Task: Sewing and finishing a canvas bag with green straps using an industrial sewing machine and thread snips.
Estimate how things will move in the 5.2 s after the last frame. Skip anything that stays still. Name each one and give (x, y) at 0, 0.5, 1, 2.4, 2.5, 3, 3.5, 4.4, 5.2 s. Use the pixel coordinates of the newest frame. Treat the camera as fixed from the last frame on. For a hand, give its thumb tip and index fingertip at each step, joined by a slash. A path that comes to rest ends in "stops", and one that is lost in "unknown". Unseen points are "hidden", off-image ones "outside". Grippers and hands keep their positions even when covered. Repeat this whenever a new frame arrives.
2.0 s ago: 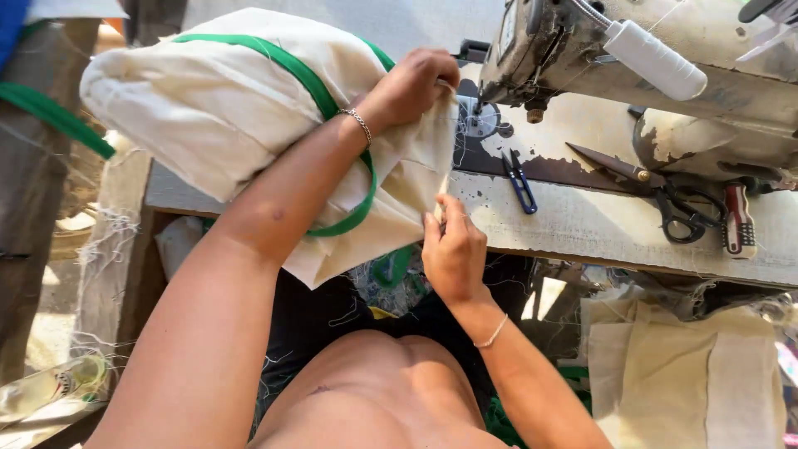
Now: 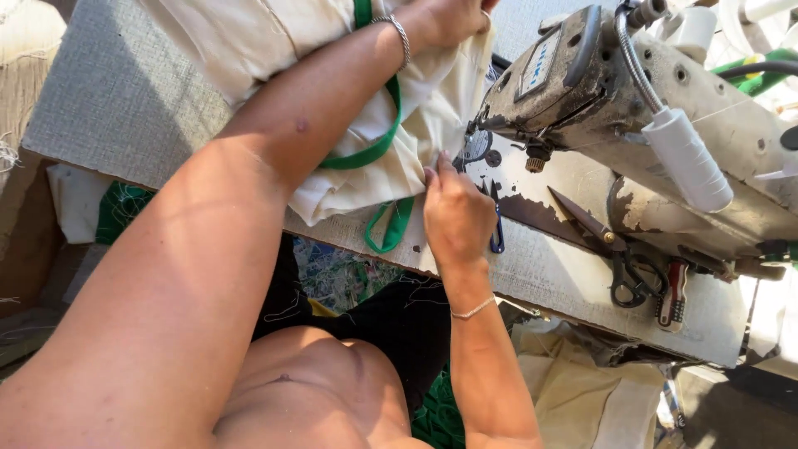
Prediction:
cream canvas bag with green straps: (343, 81) (181, 90) (31, 99) (56, 82) (58, 62) (0, 81) (40, 110) (49, 131) (42, 198)
blue thread snips: (495, 220) (495, 220) (343, 163) (357, 134) (382, 137) (366, 123) (447, 179) (425, 180) (434, 184)
right hand: (427, 172)/(438, 160) (516, 219)/(539, 211) (355, 168)/(365, 157) (354, 149)/(370, 137) (380, 152)/(400, 134) (331, 108)/(340, 118) (428, 165)/(419, 174) (403, 172)/(433, 144) (414, 177)/(422, 166)

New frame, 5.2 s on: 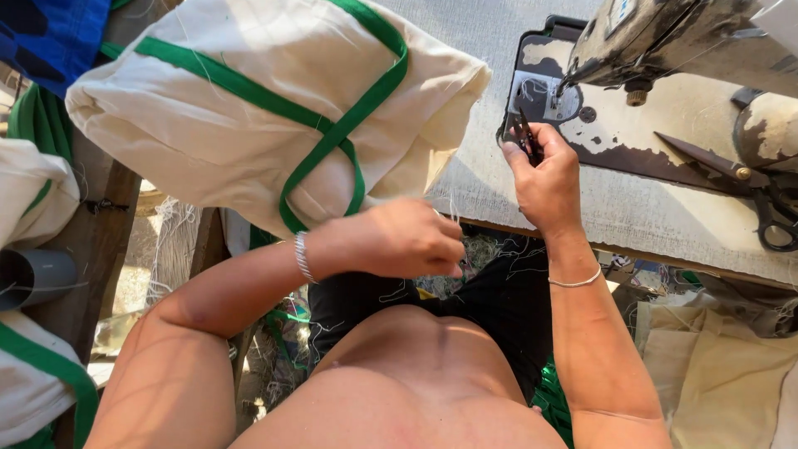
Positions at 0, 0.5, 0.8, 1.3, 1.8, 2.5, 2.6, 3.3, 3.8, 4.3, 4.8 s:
cream canvas bag with green straps: (277, 110) (277, 110) (277, 110) (299, 142) (298, 129) (289, 128) (289, 128) (285, 124) (297, 99) (386, 30) (387, 67)
blue thread snips: (526, 138) (444, 206) (457, 215) (430, 215) (425, 193) (475, 178) (466, 172) (560, 114) (435, 78) (516, 101) (494, 164)
left hand: (459, 259)/(443, 258) (440, 288)/(435, 285) (429, 205)/(430, 198) (402, 189)/(407, 188) (400, 182)/(400, 186) (431, 237)/(410, 245) (445, 265)/(422, 269) (349, 236)/(302, 200) unknown
right hand: (505, 143)/(511, 133) (420, 202)/(419, 211) (435, 209)/(432, 222) (419, 222)/(431, 214) (426, 206)/(428, 198) (441, 178)/(451, 181) (434, 167)/(445, 175) (529, 93)/(522, 103) (396, 95)/(384, 45) (509, 98)/(498, 64) (504, 165)/(491, 127)

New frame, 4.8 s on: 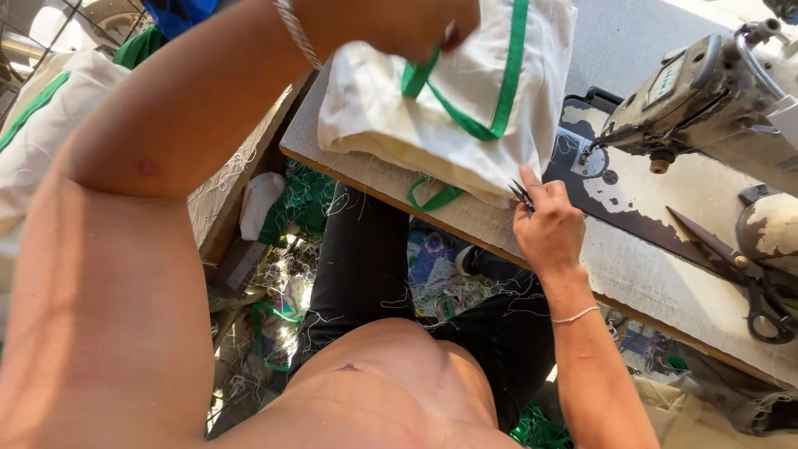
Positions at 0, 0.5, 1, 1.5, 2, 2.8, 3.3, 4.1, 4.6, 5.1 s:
cream canvas bag with green straps: (449, 94) (448, 80) (452, 80) (454, 92) (454, 95) (423, 66) (456, 68) (438, 69) (438, 68) (453, 80)
blue thread snips: (522, 196) (437, 146) (567, 92) (557, 152) (657, 212) stops
left hand: (421, 50)/(438, 56) (349, 177)/(349, 182) (405, 59)/(388, 55) (429, 75)/(442, 39) (470, 217)/(501, 178) unknown
right hand: (527, 203)/(524, 167) (438, 160)/(432, 129) (526, 85)/(557, 87) (539, 149)/(559, 136) (540, 211)/(581, 210) (467, 104)/(462, 108) (418, 188)/(415, 197) (439, 145)/(446, 113) (460, 115)/(473, 101) (485, 109)/(483, 108)

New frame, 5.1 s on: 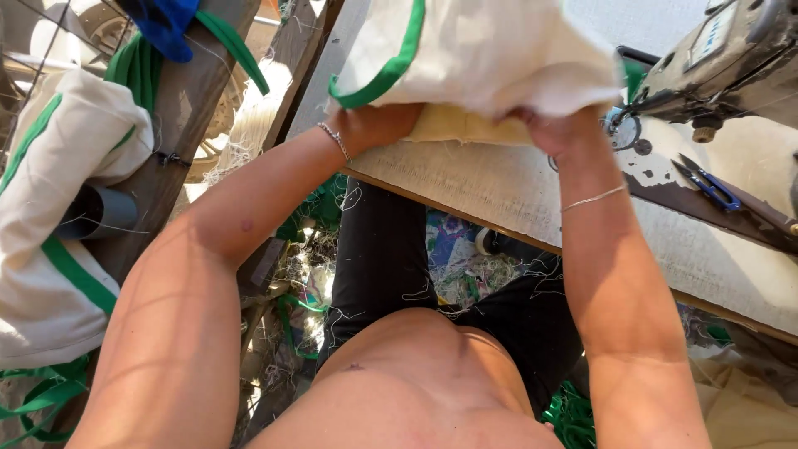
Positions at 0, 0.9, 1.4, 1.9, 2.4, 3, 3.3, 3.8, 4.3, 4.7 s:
cream canvas bag with green straps: (474, 56) (477, 88) (458, 86) (458, 92) (467, 91) (462, 95) (460, 93) (458, 98) (465, 101) (466, 105)
left hand: (427, 96)/(438, 58) (431, 102)/(430, 95) (415, 163)/(421, 139) (425, 144)/(422, 147) (433, 149)/(424, 146) (430, 161)/(422, 150) (428, 160)/(420, 148) (424, 163)/(422, 163) (423, 150)/(422, 152) (420, 141)/(425, 145)
right hand: (512, 88)/(509, 85) (480, 169)/(462, 143) (463, 166)/(478, 139) (472, 160)/(483, 155) (491, 154)/(491, 146) (489, 165)/(476, 151) (467, 167)/(470, 142) (481, 168)/(480, 165) (481, 171)/(483, 163) (490, 160)/(491, 160)

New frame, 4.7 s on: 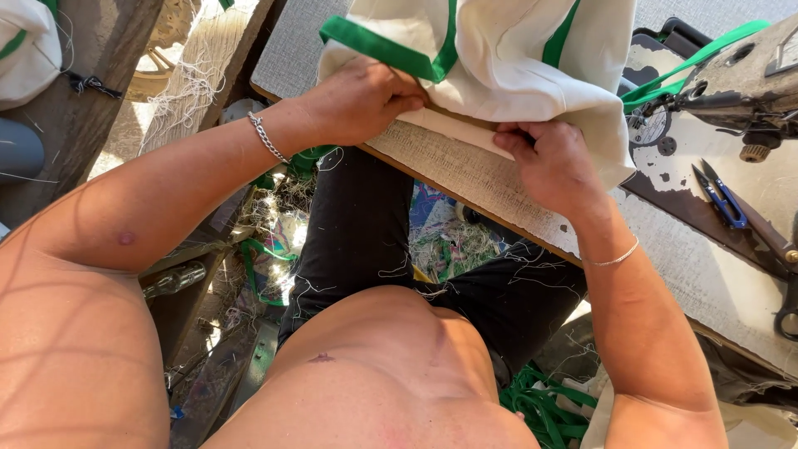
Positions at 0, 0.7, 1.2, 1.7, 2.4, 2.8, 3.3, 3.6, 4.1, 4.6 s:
cream canvas bag with green straps: (484, 65) (487, 72) (404, 50) (437, 112) (451, 109) (480, 105) (471, 96) (468, 99) (481, 92) (474, 92)
left hand: (421, 104)/(426, 108) (424, 101)/(432, 102) (445, 155)/(469, 156) (472, 88)/(456, 85) (536, 167)/(557, 147) (566, 176)/(586, 155) (553, 172)/(577, 146) (554, 173)/(582, 143) (564, 167)/(583, 141) (562, 166)/(580, 143)
right hand: (500, 138)/(500, 137) (497, 151)/(494, 136) (442, 127)/(493, 63) (508, 184)/(530, 111) (525, 199)/(565, 129) (551, 199)/(583, 159) (654, 145)/(638, 138) (644, 157)/(634, 156) (594, 178)/(601, 159) (672, 147)/(678, 139)

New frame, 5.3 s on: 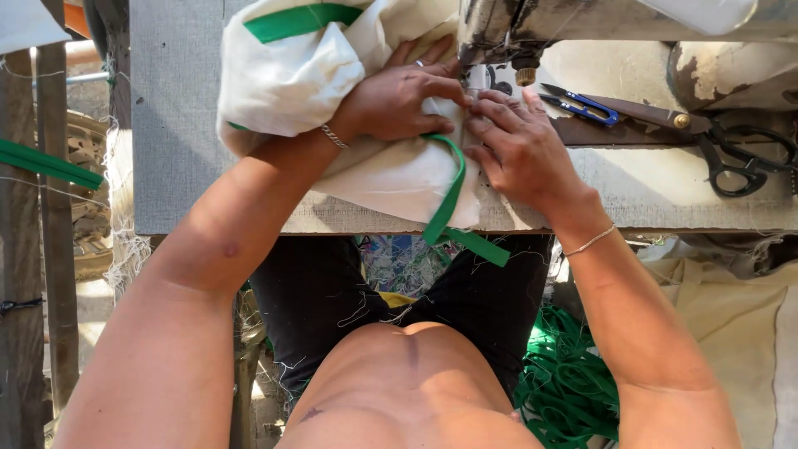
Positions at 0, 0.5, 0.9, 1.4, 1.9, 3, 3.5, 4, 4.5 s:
cream canvas bag with green straps: (349, 106) (347, 110) (356, 103) (342, 103) (343, 121) (339, 160) (334, 164) (335, 164) (329, 176)
left hand: (451, 130)/(465, 106) (447, 128)/(457, 105) (450, 126)/(455, 105) (441, 152)/(443, 135) (388, 251)/(399, 215) (418, 212)/(428, 196) (451, 204)/(442, 194) (437, 222)/(429, 209) (433, 273)/(418, 239)
right hand: (466, 149)/(462, 121) (460, 147)/(461, 121) (465, 142)/(463, 114) (461, 85)/(482, 73) (489, 210)/(480, 192) (444, 285)/(434, 281) (443, 282)/(433, 278) (472, 250)/(453, 239) (426, 227)/(415, 215)

